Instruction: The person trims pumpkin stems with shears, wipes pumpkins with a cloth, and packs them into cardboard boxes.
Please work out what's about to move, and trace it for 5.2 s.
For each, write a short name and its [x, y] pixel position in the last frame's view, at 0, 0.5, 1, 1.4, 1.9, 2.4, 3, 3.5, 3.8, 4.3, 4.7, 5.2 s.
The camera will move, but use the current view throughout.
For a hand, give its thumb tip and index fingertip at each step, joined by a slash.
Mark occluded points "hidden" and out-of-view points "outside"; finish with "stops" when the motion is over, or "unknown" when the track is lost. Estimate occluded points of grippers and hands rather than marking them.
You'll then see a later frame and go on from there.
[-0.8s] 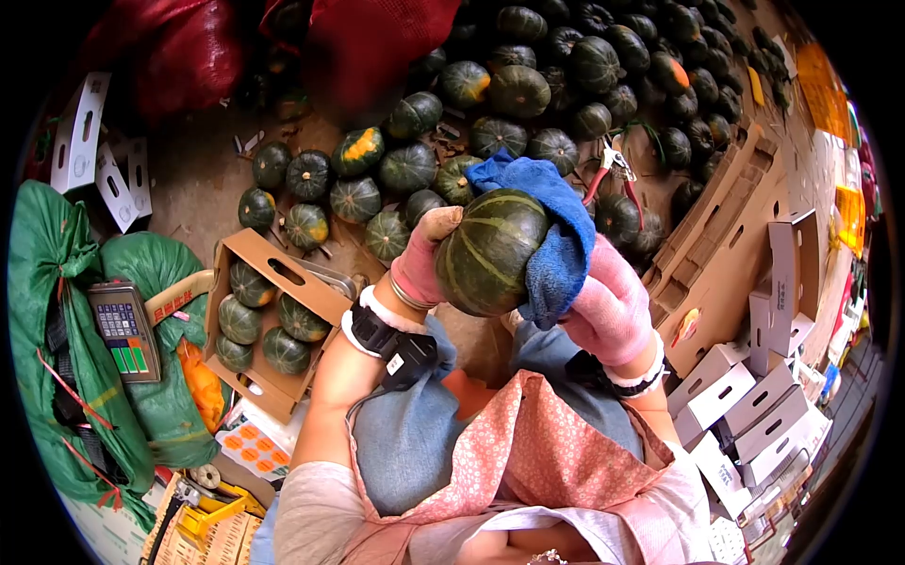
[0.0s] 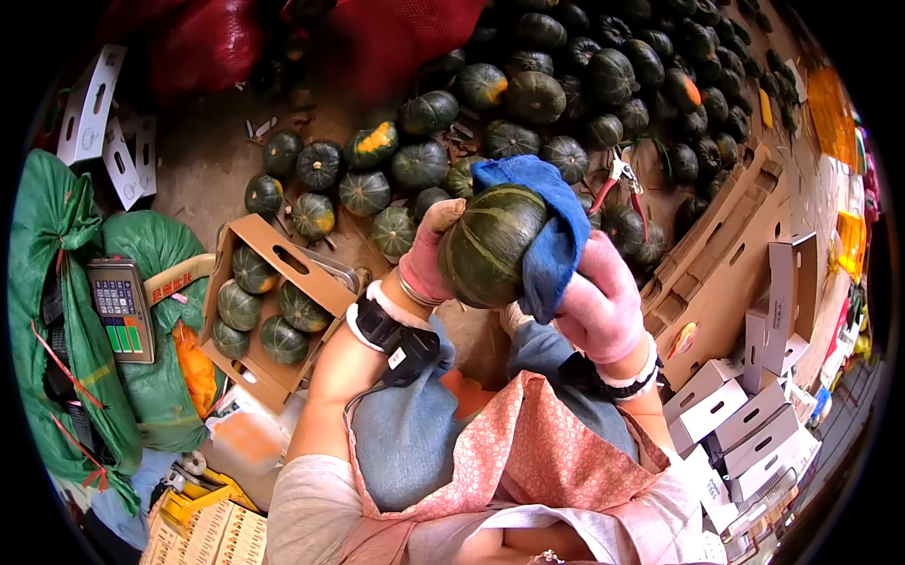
dark green striped pumpkin: [495, 246] [493, 236] [529, 223] [255, 331] [266, 365] [240, 395] [270, 364] [240, 248] [303, 122] [318, 94] [315, 103] [312, 113]
blue cloth: [552, 230] [554, 238] [567, 272] [516, 194] [527, 190] stops
red mesh sack: [396, 35] [396, 35] [396, 35] [396, 35] [396, 35] [396, 35] [396, 35] [396, 35] outside outside outside outside
left hand: [446, 194]/[526, 205] [429, 180]/[518, 188] [500, 266]/[500, 176] [266, 347]/[229, 308] [253, 371]/[244, 366] [246, 386]/[195, 400] [293, 370]/[257, 349] [268, 259]/[230, 224] [323, 144]/[309, 96] [339, 99]/[330, 67] outside outside
right hand: [545, 299]/[534, 273] [534, 279]/[556, 260] [558, 246]/[571, 192] [584, 167]/[595, 151] [603, 199]/[621, 158] [655, 201]/[664, 159] [536, 237]/[544, 180] [346, 95]/[314, 71] [435, 37]/[437, 31] outside unknown

